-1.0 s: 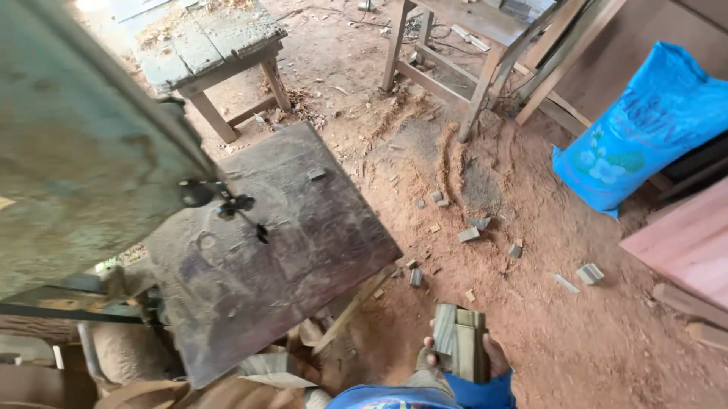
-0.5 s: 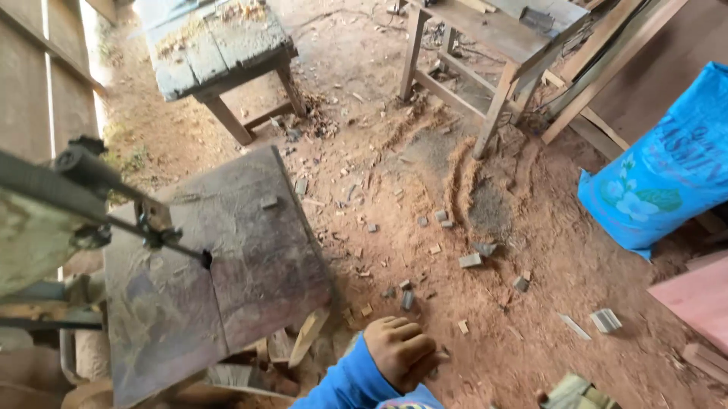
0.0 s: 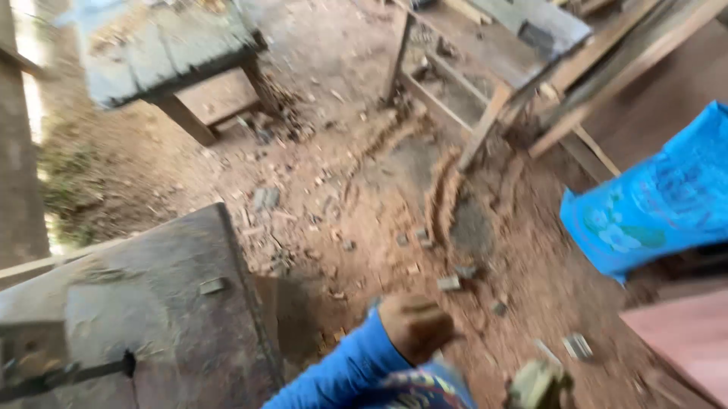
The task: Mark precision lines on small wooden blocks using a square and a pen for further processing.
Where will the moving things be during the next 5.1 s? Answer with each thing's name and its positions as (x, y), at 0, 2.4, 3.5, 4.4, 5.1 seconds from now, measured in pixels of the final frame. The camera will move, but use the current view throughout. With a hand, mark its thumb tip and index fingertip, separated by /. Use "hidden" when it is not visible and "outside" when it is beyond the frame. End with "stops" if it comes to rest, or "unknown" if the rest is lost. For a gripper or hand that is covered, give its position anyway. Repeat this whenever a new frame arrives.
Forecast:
small notched wooden block: (528, 384) outside outside outside outside
small notched wooden block: (551, 386) outside outside outside outside
left hand: (454, 335)/(435, 330) outside outside outside outside
right hand: (560, 389)/(537, 359) outside outside outside outside

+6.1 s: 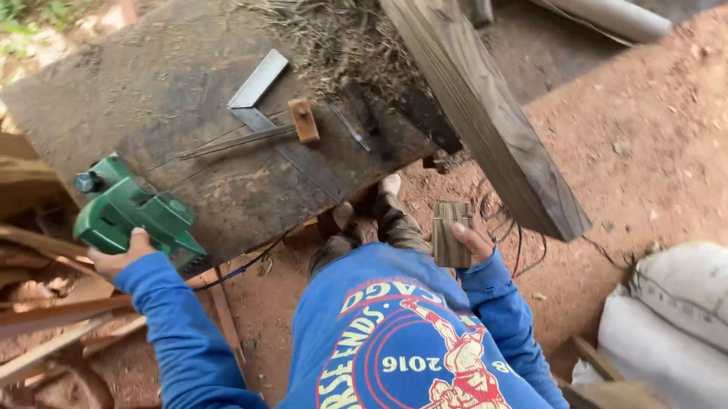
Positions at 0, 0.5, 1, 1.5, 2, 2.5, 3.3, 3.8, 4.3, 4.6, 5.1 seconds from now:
small notched wooden block: (442, 235) (435, 173) (382, 175) (343, 163) (263, 162) (263, 166) (285, 151) (311, 152) (328, 153) stops
small notched wooden block: (456, 234) (447, 169) (395, 171) (357, 160) (354, 164) (338, 156) (333, 130) (341, 130) stops
wooden marking gauge: (279, 128) (291, 126) (197, 97) (167, 104) stops
left hand: (135, 226)/(93, 234) (283, 145)/(269, 121) (217, 137)/(204, 127) (316, 164)/(288, 133) (281, 181)/(247, 147) (277, 183)/(243, 151) (295, 160)/(262, 138) (294, 162)/(306, 132) (310, 164)/(312, 118) (311, 163)/(314, 120) (313, 165)/(316, 123)
right hand: (460, 225)/(447, 214) (451, 174)/(435, 140) (396, 166)/(389, 144) (355, 161)/(353, 143) (359, 160)/(361, 145) (341, 150)/(348, 131) (332, 160)/(354, 128) (355, 155)/(368, 128) (340, 176)/(366, 128) stops

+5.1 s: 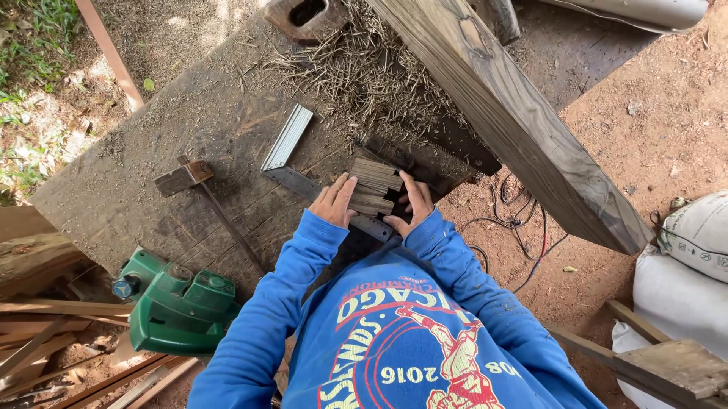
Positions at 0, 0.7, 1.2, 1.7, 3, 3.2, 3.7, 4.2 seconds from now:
metal try square: (286, 176) (286, 176) (286, 159) (273, 165) (261, 173) stops
slim pen: (371, 150) (371, 150) (371, 150) (392, 152) (353, 198) (357, 198) (358, 198) (282, 190)
left hand: (353, 214)/(353, 176) (353, 213)/(355, 177) (302, 181)/(288, 155) (275, 163)/(266, 149) (356, 211)/(339, 172) (358, 210)/(344, 175) (358, 211)/(344, 174) (296, 199)/(253, 185)
right hand: (385, 222)/(403, 172) (376, 226)/(400, 164) (394, 213)/(415, 159) (422, 165)/(430, 145) (394, 189)/(379, 156) (395, 190)/(378, 156) (389, 195)/(377, 155) (407, 162)/(411, 133)

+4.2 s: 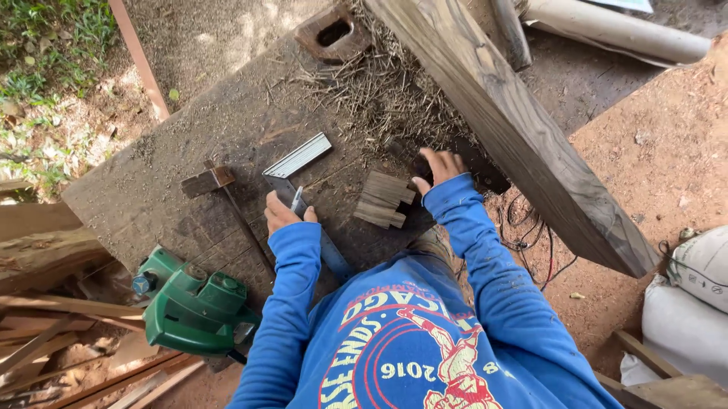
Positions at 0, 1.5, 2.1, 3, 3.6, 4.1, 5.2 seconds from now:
metal try square: (282, 184) (379, 184) (380, 187) (377, 188) stops
slim pen: (297, 200) (348, 225) (347, 226) (345, 228) (301, 227) (336, 237) (298, 225)
left hand: (311, 209)/(271, 194) (358, 232)/(353, 234) (357, 231)/(354, 233) (357, 229)/(355, 233) (319, 222)/(319, 223) (358, 237)/(355, 236) (331, 209)/(331, 209)
right hand: (418, 179)/(424, 151) (411, 189)/(398, 169) (391, 228)/(385, 179) (380, 235)/(382, 185) stops

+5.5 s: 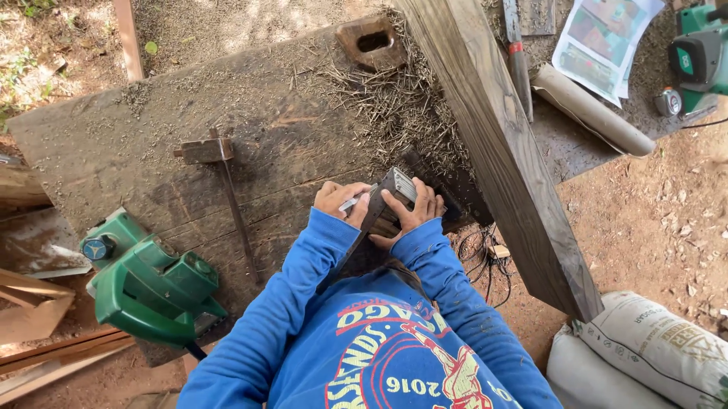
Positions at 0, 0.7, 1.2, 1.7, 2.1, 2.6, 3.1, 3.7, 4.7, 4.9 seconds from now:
slim pen: (349, 203) (338, 220) (355, 200) (340, 226) (348, 249) (373, 247) (367, 233) stops
dark-handled chisel: (423, 169) (423, 169) (423, 169) (423, 169) (423, 169) (423, 169) (423, 169) (423, 169) (427, 163) (414, 136)
left hand: (366, 198)/(368, 189) (350, 218)/(351, 216) (371, 195)/(372, 186) (350, 224)/(350, 225) (363, 255)/(360, 239) (374, 261)/(382, 247) (366, 255)/(374, 241) (359, 255)/(368, 240) (367, 251)/(371, 236) (368, 251)/(369, 236)
right hand: (373, 239)/(384, 194) (373, 237)/(383, 192) (373, 238)/(383, 194) (374, 238)/(385, 192) (373, 240)/(384, 192) (379, 240)/(384, 192) (388, 219)/(390, 189) (388, 187)/(397, 174) (433, 176)/(441, 154) (422, 156)/(429, 134)

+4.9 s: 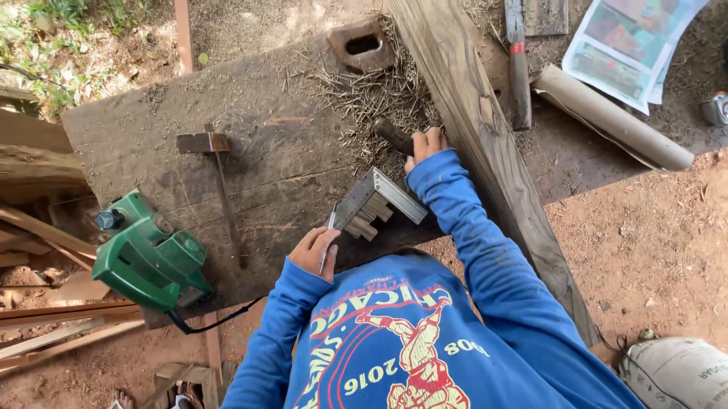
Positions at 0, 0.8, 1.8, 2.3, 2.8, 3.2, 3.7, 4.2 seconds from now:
slim pen: (329, 231) (319, 228) (311, 222) (312, 224) (312, 223) (312, 223) (312, 223) (319, 208)
left hand: (334, 247)/(335, 232) (327, 240)/(327, 225) (338, 245)/(323, 223) (339, 246)/(323, 224) (339, 246)/(323, 225) (339, 246)/(323, 225) (340, 246)/(325, 225) (352, 237)/(330, 210)
right hand: (409, 160)/(417, 138) (376, 187)/(381, 179) (379, 190)/(384, 182) stops

